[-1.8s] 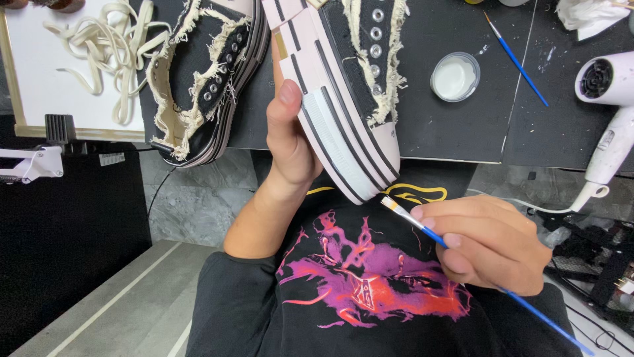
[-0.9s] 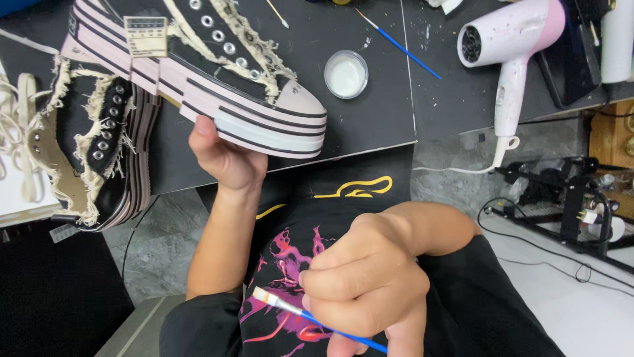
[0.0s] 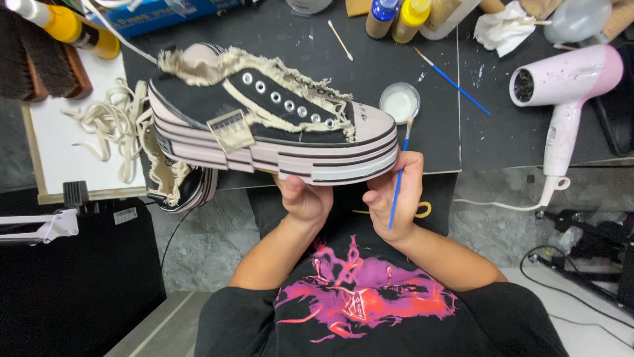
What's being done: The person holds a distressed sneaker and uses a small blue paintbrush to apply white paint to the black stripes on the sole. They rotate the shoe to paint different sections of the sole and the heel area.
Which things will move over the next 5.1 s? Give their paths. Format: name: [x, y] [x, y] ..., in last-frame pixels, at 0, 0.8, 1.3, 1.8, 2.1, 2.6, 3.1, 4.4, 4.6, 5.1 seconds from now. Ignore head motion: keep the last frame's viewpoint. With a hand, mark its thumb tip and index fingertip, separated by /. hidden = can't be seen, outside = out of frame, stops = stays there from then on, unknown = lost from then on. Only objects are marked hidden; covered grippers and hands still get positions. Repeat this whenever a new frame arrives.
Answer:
black frayed platform sneaker: [272, 121] [319, 170] [318, 150] [315, 147] [317, 149] [317, 156] [318, 162] [336, 210] [339, 211] [342, 213]
blue flat-tip paintbrush: [400, 175] [396, 107] [415, 77] [469, 83] [467, 92] [450, 107] [475, 108] [450, 109] [430, 93] [422, 81]
left hand: [295, 181]/[292, 134] [260, 261]/[268, 201] [326, 157]/[307, 83] [316, 144]/[296, 80] [314, 143]/[294, 84] [308, 153]/[298, 95] [311, 150]/[299, 95] [346, 241]/[309, 138] [348, 244]/[309, 142] [350, 251]/[309, 144]
right hand: [375, 198]/[395, 171] [368, 152]/[381, 107] [389, 97]/[399, 76] [479, 73]/[450, 84] [472, 82]/[456, 92] [419, 102]/[426, 105] [456, 95]/[451, 114] [446, 117]/[424, 130] [408, 116]/[398, 140] [390, 104]/[387, 132]

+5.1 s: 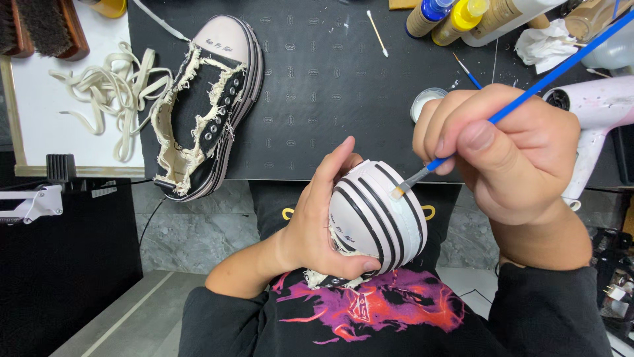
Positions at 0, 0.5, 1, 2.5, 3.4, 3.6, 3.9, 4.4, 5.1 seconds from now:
blue flat-tip paintbrush: [515, 105] [521, 115] [525, 127] [533, 144] [542, 164] [543, 172] [536, 190] [535, 185] [536, 183]
left hand: [374, 264]/[342, 147] [376, 263]/[342, 146] [376, 262]/[341, 147] [374, 257]/[338, 144] [373, 250]/[335, 139] stops
right hand: [477, 128]/[452, 152] [478, 139]/[453, 155] [480, 150]/[453, 167] [492, 161]/[462, 176] [492, 181]/[466, 191] [500, 191]/[467, 195] [492, 205]/[460, 206] [481, 195]/[456, 194] [470, 201]/[451, 198]

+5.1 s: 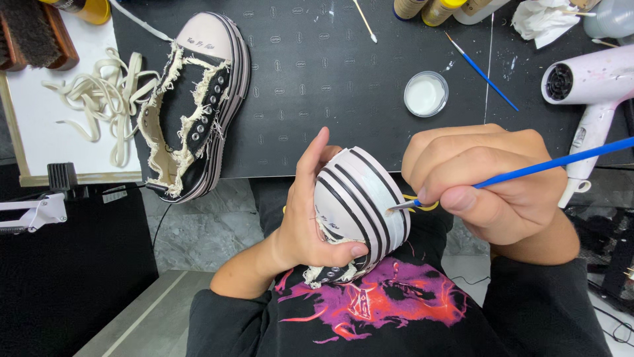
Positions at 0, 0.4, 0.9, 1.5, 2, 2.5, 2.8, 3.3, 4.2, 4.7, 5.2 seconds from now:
blue flat-tip paintbrush: [515, 175] [512, 159] [511, 146] [512, 142] [508, 125] [501, 94] [508, 121] [509, 101] [480, 87] [503, 54] [578, 130]
left hand: [363, 248]/[318, 139] [364, 251]/[319, 139] [364, 250]/[319, 138] [365, 249]/[320, 137] [367, 253]/[324, 140] [369, 259]/[325, 143] [368, 255]/[325, 142] [369, 257]/[325, 143] [370, 255]/[326, 140] [367, 250]/[324, 135] [358, 242]/[323, 126]
right hand: [447, 196]/[432, 193] [453, 177]/[435, 183] [442, 174]/[427, 183] [456, 159]/[437, 173] [439, 151]/[422, 163] [429, 134]/[413, 151] [445, 149]/[428, 167] [446, 130]/[425, 159] [443, 111]/[423, 138] [447, 94]/[427, 129] [544, 139]/[491, 153]

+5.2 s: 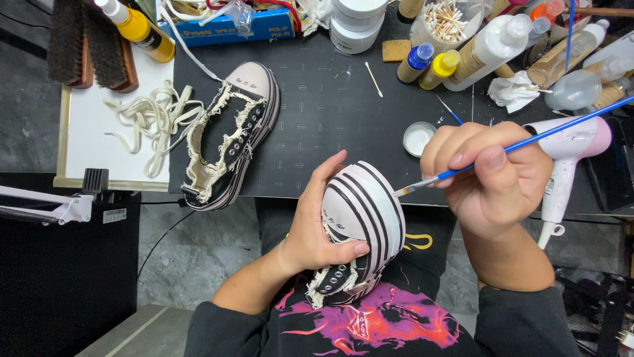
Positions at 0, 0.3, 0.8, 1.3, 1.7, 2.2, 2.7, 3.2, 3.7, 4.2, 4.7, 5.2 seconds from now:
black frayed platform sneaker: [357, 233] [351, 224] [361, 179] [357, 168] [360, 167] [361, 170] stops
blue flat-tip paintbrush: [515, 147] [521, 157] [550, 180] [550, 185] [516, 273] [461, 272] [424, 291] [422, 294] [421, 289] [426, 290] [437, 286] [435, 286]
left hand: [364, 247]/[340, 153] [360, 232]/[333, 152] [393, 188]/[317, 151] [370, 195]/[340, 135] [389, 198]/[328, 172] [389, 206]/[330, 184] [399, 211]/[335, 184] [399, 210]/[334, 185] [397, 207]/[333, 181] [397, 207]/[334, 179] [400, 208]/[342, 177] [402, 209]/[344, 178]
right hand: [495, 150]/[465, 166] [515, 156]/[478, 171] [572, 185]/[518, 177] [565, 189]/[514, 183] [481, 261]/[477, 225] [430, 245]/[440, 235] [406, 297]/[411, 263] [400, 288]/[408, 260] [401, 288]/[408, 260] [402, 289]/[411, 260] [411, 282]/[419, 256] [405, 287]/[413, 259]

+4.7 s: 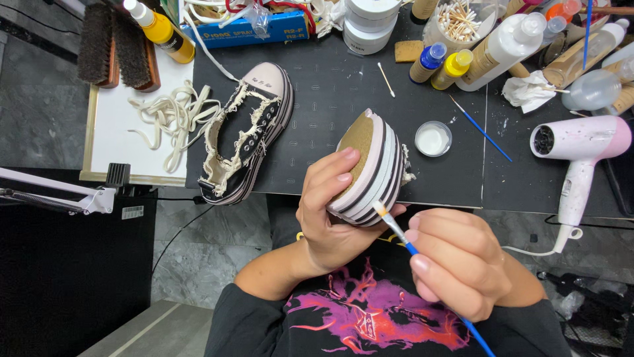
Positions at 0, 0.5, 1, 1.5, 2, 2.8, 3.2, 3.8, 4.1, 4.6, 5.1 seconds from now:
blue flat-tip paintbrush: [439, 283] [437, 283] [421, 289] [512, 243] [495, 280] [503, 243] [508, 236] [503, 259] [485, 282] [477, 280] [447, 284]
right hand: [413, 279]/[422, 253] [407, 283]/[415, 256] [399, 279]/[404, 257] [465, 225]/[465, 195] [438, 249]/[451, 223] [453, 222]/[457, 194] [455, 217]/[456, 190] [438, 236]/[445, 212] [425, 269]/[428, 234] [422, 259]/[435, 230] [411, 284]/[422, 242]

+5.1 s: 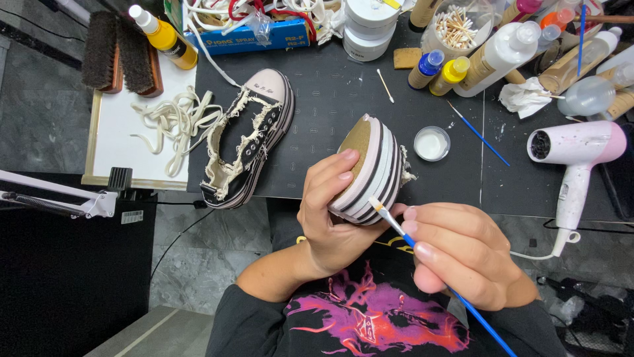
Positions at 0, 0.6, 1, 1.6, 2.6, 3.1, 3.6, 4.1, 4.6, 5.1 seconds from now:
blue flat-tip paintbrush: [446, 283] [425, 284] [453, 283] [480, 275] [506, 258] [507, 254] [461, 276] [437, 287] [423, 287] [432, 285]
left hand: [408, 209]/[348, 175] [404, 207]/[341, 171] [393, 207]/[341, 170] [393, 213]/[347, 158] [389, 218]/[347, 163] [391, 217]/[347, 162] [391, 219]/[348, 167] [387, 217]/[350, 168] [394, 219]/[351, 168] [395, 222]/[352, 167]
right hand: [410, 283]/[421, 242] [394, 283]/[407, 246] [412, 260]/[435, 242] [451, 254]/[465, 235] [471, 254]/[487, 222] [477, 253]/[481, 218] [409, 256]/[418, 227] [391, 272]/[402, 242] [385, 284]/[395, 249] [397, 283]/[410, 247]

